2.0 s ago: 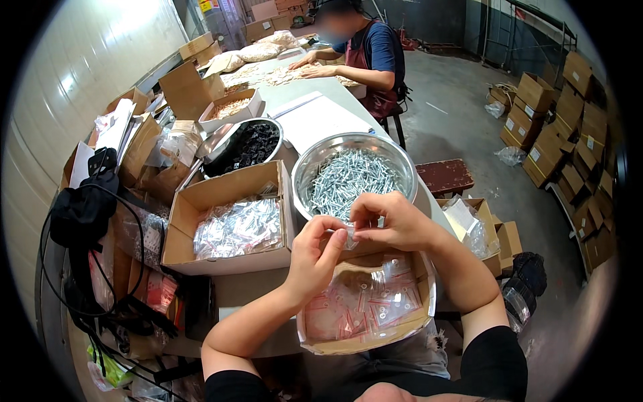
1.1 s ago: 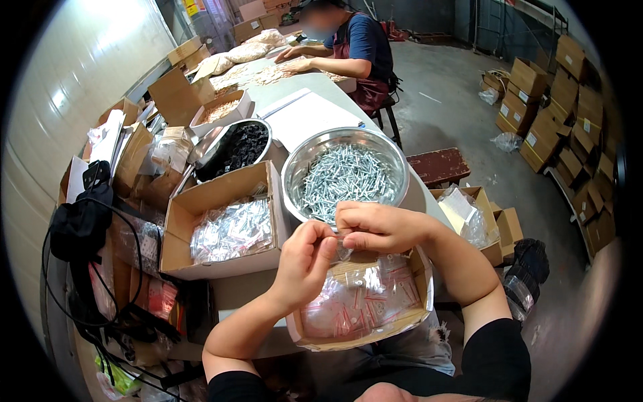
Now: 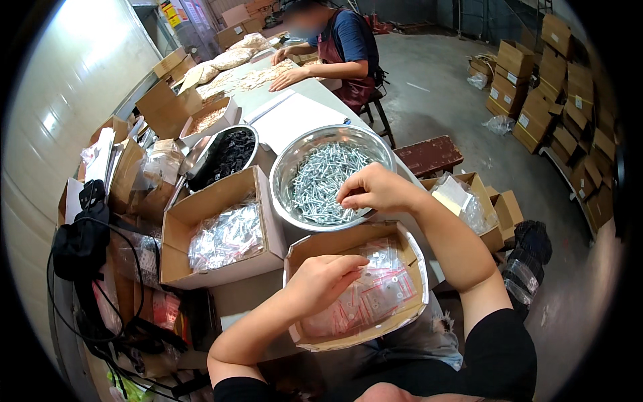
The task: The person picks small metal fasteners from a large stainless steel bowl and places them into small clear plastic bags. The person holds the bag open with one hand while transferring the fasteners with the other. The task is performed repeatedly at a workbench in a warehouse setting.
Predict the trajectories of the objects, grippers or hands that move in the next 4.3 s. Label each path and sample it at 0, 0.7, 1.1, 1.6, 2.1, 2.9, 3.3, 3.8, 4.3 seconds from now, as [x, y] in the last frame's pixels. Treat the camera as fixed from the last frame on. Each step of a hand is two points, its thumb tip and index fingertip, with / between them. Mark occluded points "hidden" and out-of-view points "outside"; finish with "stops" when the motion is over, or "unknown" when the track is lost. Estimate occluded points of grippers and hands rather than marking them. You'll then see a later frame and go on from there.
small clear plastic bag: [364, 275] [347, 263] [341, 266] [343, 270] [339, 266] [333, 265] [330, 263] [336, 241] [337, 245]
pinch of silver screws: [349, 210] [347, 195] [349, 194] [349, 194] [343, 222] [325, 253] hidden hidden hidden
left hand: [359, 276]/[365, 264] [346, 255]/[348, 247] [340, 249]/[341, 245] [347, 256]/[341, 261] [340, 252]/[341, 249] [351, 265]/[349, 253] [351, 270]/[352, 254] [327, 229]/[330, 228] [327, 233]/[327, 239]
right hand: [347, 208]/[341, 201] [349, 191]/[338, 189] [352, 191]/[342, 189] [351, 190]/[342, 188] [350, 218]/[336, 216] [343, 248]/[331, 243] [342, 259]/[330, 252] [337, 232]/[338, 222] [337, 238]/[336, 231]

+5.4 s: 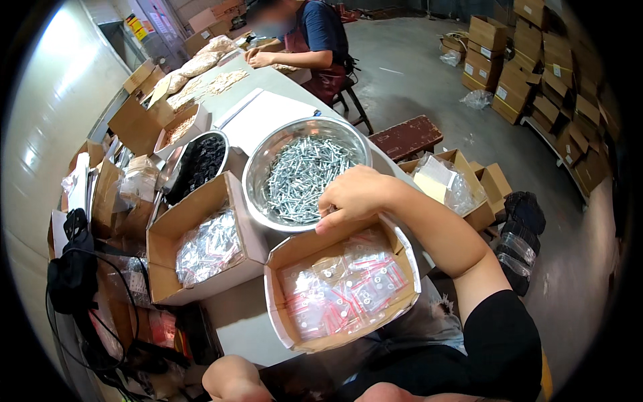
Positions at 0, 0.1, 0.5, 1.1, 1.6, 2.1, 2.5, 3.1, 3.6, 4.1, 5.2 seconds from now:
small clear plastic bag: hidden hidden hidden [344, 273] [331, 270] [325, 270] [325, 268] [329, 277] [333, 274] [331, 270] [322, 268]
pinch of silver screws: hidden hidden hidden [315, 187] [317, 188] [317, 185] [317, 188] [309, 199] [310, 204] [311, 187] [304, 254]
right hand: [322, 232]/[335, 216] [318, 235]/[323, 221] [325, 210]/[315, 206] [318, 182]/[307, 183] [314, 183]/[311, 182] [315, 180]/[311, 177] [316, 181]/[315, 182] [321, 206]/[314, 200] [316, 210]/[308, 208] [308, 188]/[303, 188] [308, 247]/[300, 242]

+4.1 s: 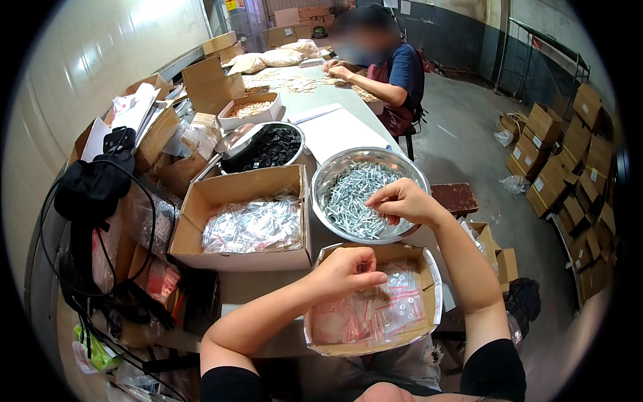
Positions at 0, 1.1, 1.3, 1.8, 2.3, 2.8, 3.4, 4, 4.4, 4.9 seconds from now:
small clear plastic bag: [370, 285] [365, 280] [364, 281] [366, 280] [372, 245] [374, 256] hidden hidden hidden hidden
small clear plastic bag: hidden hidden hidden hidden hidden hidden hidden [390, 313] [390, 280] [373, 276]
pinch of silver screws: [378, 209] [362, 261] [362, 259] hidden hidden hidden hidden hidden hidden hidden
left hand: [382, 281]/[367, 277] [385, 284]/[388, 267] [385, 280]/[388, 264] [385, 278]/[386, 264] [368, 238]/[370, 236] [364, 242]/[366, 247] [361, 307]/[382, 297] [374, 310]/[366, 299] [379, 278]/[382, 271] [375, 267]/[382, 258]
right hand: [376, 209]/[370, 207] [368, 257]/[363, 250] [371, 258]/[365, 250] [370, 269]/[361, 259] [380, 243]/[381, 236] [376, 247]/[380, 247] [366, 250]/[378, 236] [383, 227]/[381, 223] [383, 216]/[378, 213] [388, 221]/[379, 213]

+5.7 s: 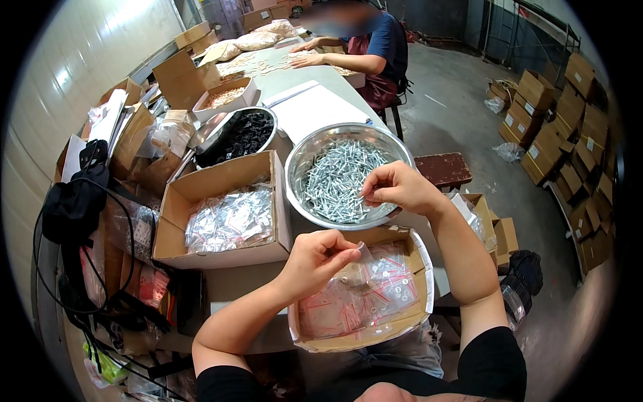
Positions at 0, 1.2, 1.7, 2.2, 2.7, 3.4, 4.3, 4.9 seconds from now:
small clear plastic bag: [354, 264] [349, 259] [351, 265] [352, 267] [354, 263] [349, 236] [308, 236] hidden
pinch of silver screws: [366, 200] [350, 236] [342, 249] [346, 256] hidden hidden hidden hidden
left hand: [354, 252]/[353, 251] [358, 264]/[356, 253] [362, 260]/[367, 249] [364, 270]/[368, 256] [350, 251]/[363, 252] [344, 228]/[346, 226] [300, 216]/[296, 224] [358, 319]/[370, 311]
right hand: [372, 198]/[364, 196] [367, 229]/[356, 227] [362, 255]/[357, 249] [359, 262]/[347, 251] [352, 254]/[349, 245] [358, 231]/[358, 221] [354, 223]/[356, 216] [355, 236]/[361, 221]

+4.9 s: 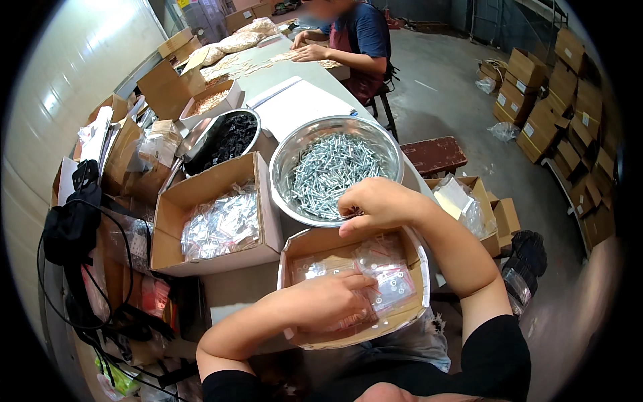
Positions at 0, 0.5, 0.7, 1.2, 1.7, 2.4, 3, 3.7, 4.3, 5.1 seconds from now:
small clear plastic bag: hidden [370, 280] [361, 272] [343, 258] [341, 258] [339, 265] [343, 268] [339, 234] [234, 189] hidden
pinch of silver screws: hidden [350, 204] [350, 196] [349, 188] [342, 219] [325, 252] hidden hidden hidden hidden
left hand: [354, 315]/[366, 306] [360, 283]/[368, 275] [358, 271]/[356, 265] [345, 246]/[347, 236] [346, 247]/[338, 253] [354, 261]/[357, 244] [350, 260]/[354, 242] [328, 227]/[331, 227] [243, 200]/[235, 196] [342, 276]/[343, 267]
right hand: [345, 232]/[350, 216] [353, 207]/[350, 201] [354, 198]/[349, 194] [352, 188]/[343, 181] [352, 216]/[348, 207] [345, 254]/[333, 244] [342, 263]/[335, 255] [338, 228]/[340, 217] [342, 217]/[348, 202] [352, 209]/[348, 203]

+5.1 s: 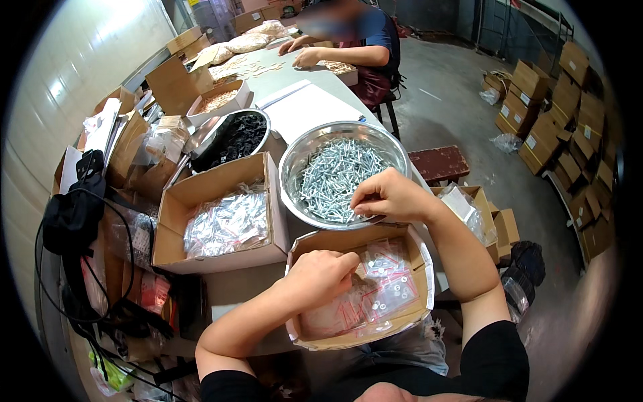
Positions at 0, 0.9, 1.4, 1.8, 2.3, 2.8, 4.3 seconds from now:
small clear plastic bag: [357, 278] [351, 267] [348, 269] [353, 261] [348, 253] [349, 264] [333, 248]
pinch of silver screws: [356, 213] [360, 200] [358, 204] [357, 192] [350, 235] hidden [330, 241]
left hand: [347, 278]/[348, 270] [350, 254]/[343, 252] [348, 252]/[348, 249] [351, 250]/[348, 250] [355, 255]/[353, 243] [357, 259]/[357, 236] [356, 259]/[347, 248]
right hand: [359, 212]/[355, 207] [366, 198]/[359, 196] [361, 196]/[357, 194] [362, 193]/[358, 186] [365, 233]/[354, 226] [352, 259]/[344, 246] [356, 201]/[348, 194]

